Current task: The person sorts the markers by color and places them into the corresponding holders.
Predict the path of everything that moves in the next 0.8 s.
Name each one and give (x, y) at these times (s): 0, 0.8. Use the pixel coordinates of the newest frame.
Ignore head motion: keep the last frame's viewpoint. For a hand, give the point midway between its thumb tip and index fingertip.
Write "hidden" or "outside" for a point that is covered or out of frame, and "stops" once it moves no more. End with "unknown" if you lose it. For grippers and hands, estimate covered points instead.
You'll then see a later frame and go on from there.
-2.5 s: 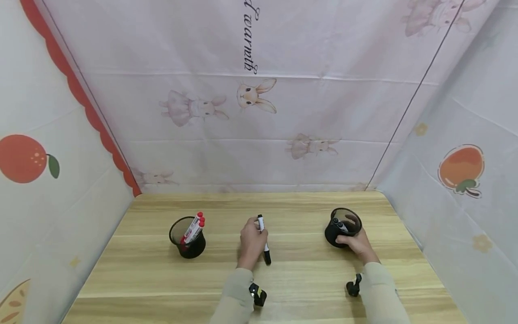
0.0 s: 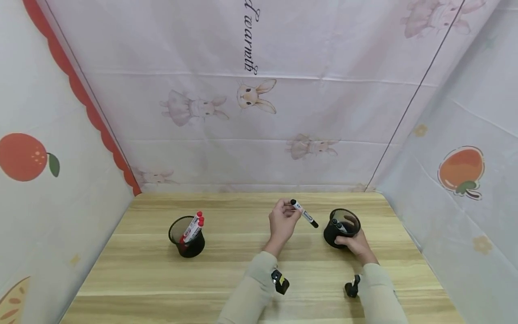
white marker with black cap: (304, 213) (316, 211)
left hand: (296, 206) (305, 210)

